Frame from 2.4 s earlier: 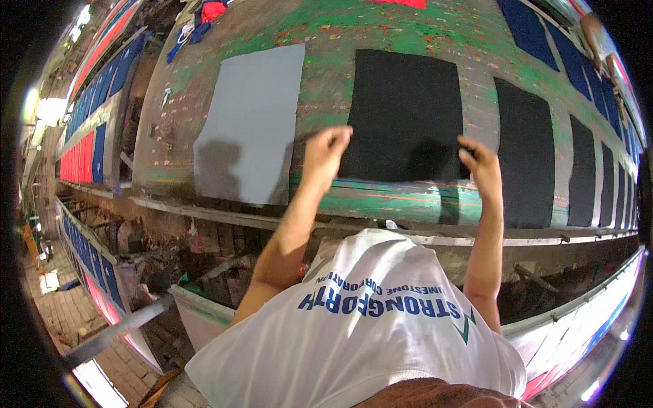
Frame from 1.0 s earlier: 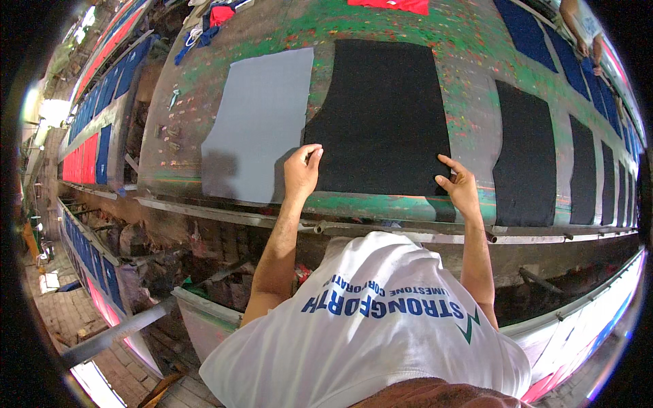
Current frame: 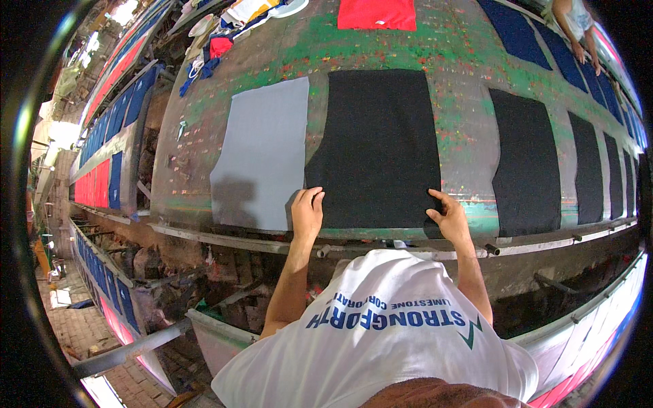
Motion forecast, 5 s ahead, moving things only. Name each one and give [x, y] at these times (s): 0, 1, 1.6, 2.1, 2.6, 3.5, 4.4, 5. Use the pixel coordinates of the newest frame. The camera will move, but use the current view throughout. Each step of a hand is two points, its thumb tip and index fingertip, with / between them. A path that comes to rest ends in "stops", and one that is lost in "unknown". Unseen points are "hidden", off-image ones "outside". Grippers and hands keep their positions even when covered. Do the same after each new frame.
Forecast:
left hand: [321, 193]/[319, 188] [323, 195]/[320, 189] [326, 196]/[319, 187] [337, 191]/[332, 177] [380, 161]/[378, 138] [363, 100]/[349, 81] [406, 188]/[414, 162] [435, 212]/[442, 187]
right hand: [428, 213]/[431, 190] [432, 214]/[435, 188] [435, 215]/[436, 188] [428, 204]/[432, 186] [387, 162]/[387, 140] [396, 141]/[418, 123] [438, 230]/[453, 203] [482, 244]/[491, 229]

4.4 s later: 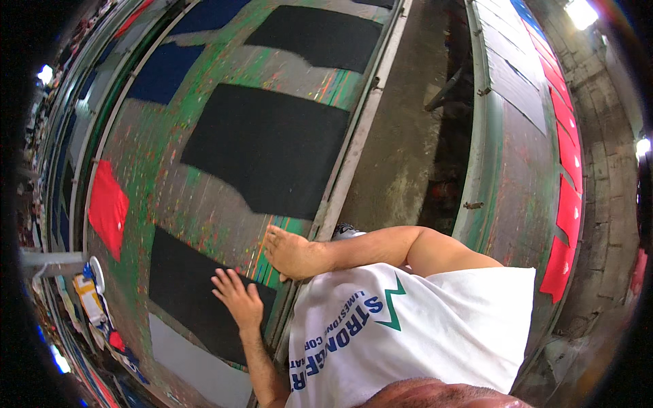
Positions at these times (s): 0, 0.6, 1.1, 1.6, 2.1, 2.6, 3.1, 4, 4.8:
black fabric panel: [267, 148] [267, 148] [267, 148] [267, 148] [268, 148] [266, 146] [264, 147] [190, 160] [220, 193]
left hand: [247, 285]/[225, 272] [274, 270]/[253, 254] [272, 253]/[264, 249] [277, 228]/[285, 234] [280, 230]/[281, 238] [292, 221]/[286, 222] [291, 205]/[281, 203] [97, 209]/[101, 207] [220, 257]/[222, 258]
right hand: [286, 279]/[269, 250] [322, 232]/[314, 210] [319, 188]/[314, 171] [322, 112]/[329, 100] [317, 129]/[325, 121] [316, 115]/[320, 112] [327, 120]/[315, 117] [165, 71]/[155, 67] [272, 150]/[258, 139]

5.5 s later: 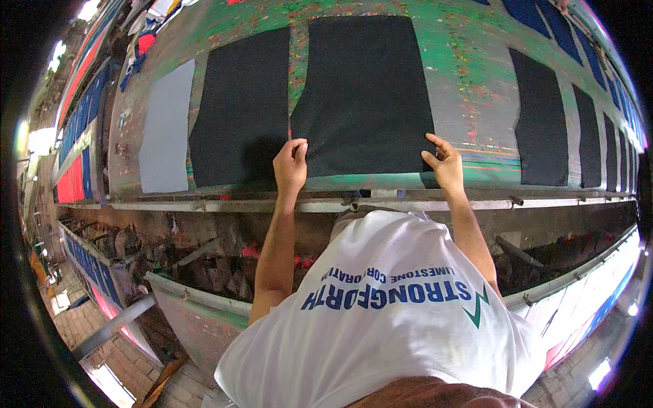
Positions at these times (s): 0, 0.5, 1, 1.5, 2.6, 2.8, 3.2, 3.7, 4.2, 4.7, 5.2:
left hand: [305, 142]/[302, 141] [304, 149]/[302, 147] [306, 148]/[303, 147] [309, 146]/[300, 142] [356, 144]/[350, 118] [356, 116]/[356, 93] [360, 55]/[356, 35] [347, 42]/[338, 25] [366, 141]/[370, 114] [341, 179]/[341, 147] [333, 144]/[301, 129]
right hand: [422, 154]/[427, 135] [419, 161]/[424, 142] [419, 161]/[424, 143] [421, 164]/[423, 145] [377, 152]/[374, 129] [365, 129]/[364, 106] [365, 58]/[367, 41] [370, 44]/[380, 26] [373, 175]/[368, 144] [384, 101]/[400, 76] [406, 201]/[393, 182]

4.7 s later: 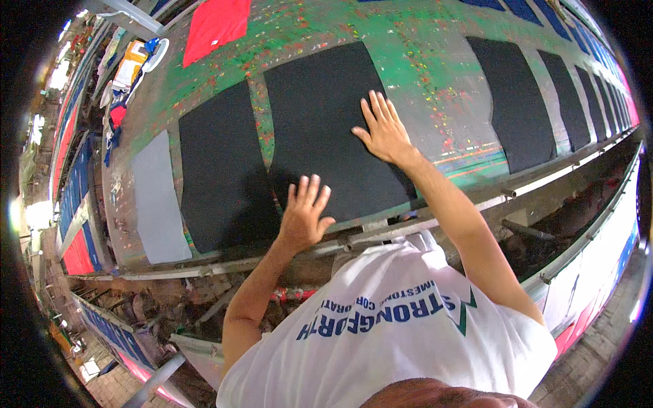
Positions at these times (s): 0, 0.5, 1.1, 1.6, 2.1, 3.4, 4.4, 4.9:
black fabric panel: [515, 102] [515, 102] [515, 102] [515, 102] [511, 105] [548, 107] [454, 84] [446, 104]
left hand: [331, 219]/[324, 188] [315, 188]/[282, 180] [382, 170]/[365, 154] [452, 172]/[451, 171] [484, 151]/[480, 155] [539, 99]/[533, 86] [415, 89]/[403, 84] [410, 145]/[403, 141]
right hand: [354, 133]/[364, 102] [398, 226]/[382, 209] [486, 196]/[480, 183] [531, 155]/[531, 146] [536, 139]/[540, 141] [586, 102]/[585, 89] [507, 108]/[502, 86] [498, 150]/[494, 127]

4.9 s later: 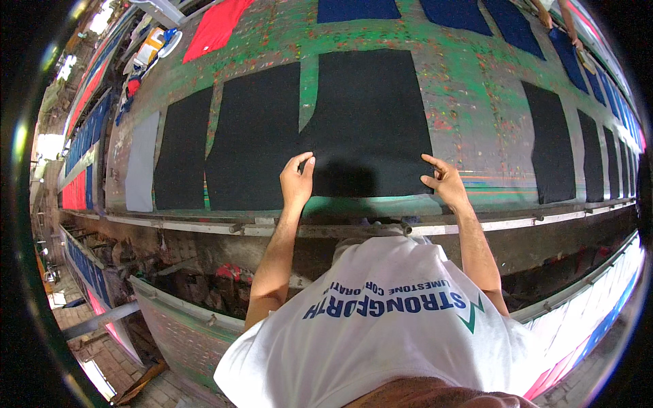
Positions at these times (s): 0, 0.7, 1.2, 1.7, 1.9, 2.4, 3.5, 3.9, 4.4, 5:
left hand: [312, 159]/[310, 155] [316, 173]/[313, 167] [318, 175]/[312, 168] [320, 177]/[314, 168] [319, 178]/[313, 168] [321, 181]/[312, 169] [357, 71]/[340, 56] [360, 93]/[339, 77] [349, 175]/[333, 147] [394, 186]/[394, 156]
right hand: [422, 181]/[424, 157] [419, 189]/[422, 165] [418, 190]/[421, 167] [420, 190]/[423, 172] [423, 190]/[426, 176] [426, 193]/[428, 180] [374, 74]/[383, 57] [377, 85]/[393, 66] [378, 194]/[377, 165] [427, 211]/[434, 185]

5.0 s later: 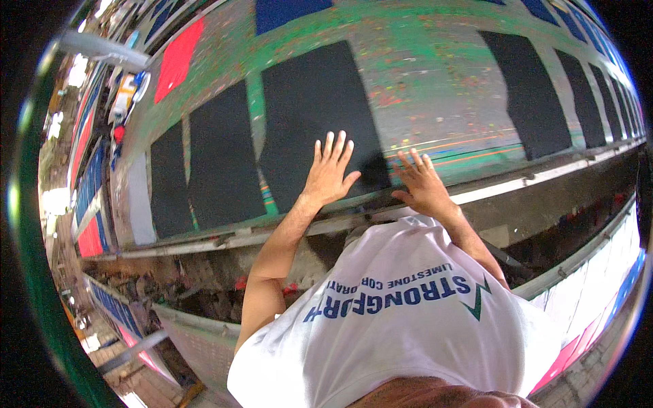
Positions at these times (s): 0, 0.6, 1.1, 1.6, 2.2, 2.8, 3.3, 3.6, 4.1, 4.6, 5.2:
black fabric panel: [531, 95] [531, 95] [531, 95] [531, 95] [526, 96] [528, 96] [536, 109] [532, 122] outside [431, 71] [433, 101]
left hand: [356, 174]/[350, 144] [384, 181]/[382, 153] [384, 186]/[381, 156] [464, 146]/[459, 142] [513, 147]/[508, 156] [512, 120]/[505, 116] [517, 116]/[513, 110] [499, 120]/[483, 109] outside [372, 77]/[365, 73] [388, 145]/[383, 141]
right hand: [396, 193]/[398, 164] [465, 179]/[466, 157] [467, 172]/[467, 162] [535, 129]/[534, 128] [554, 126]/[556, 128] [560, 125]/[556, 118] [573, 118]/[571, 109] [572, 105]/[568, 94] outside [494, 83]/[489, 67] [486, 142]/[481, 126]

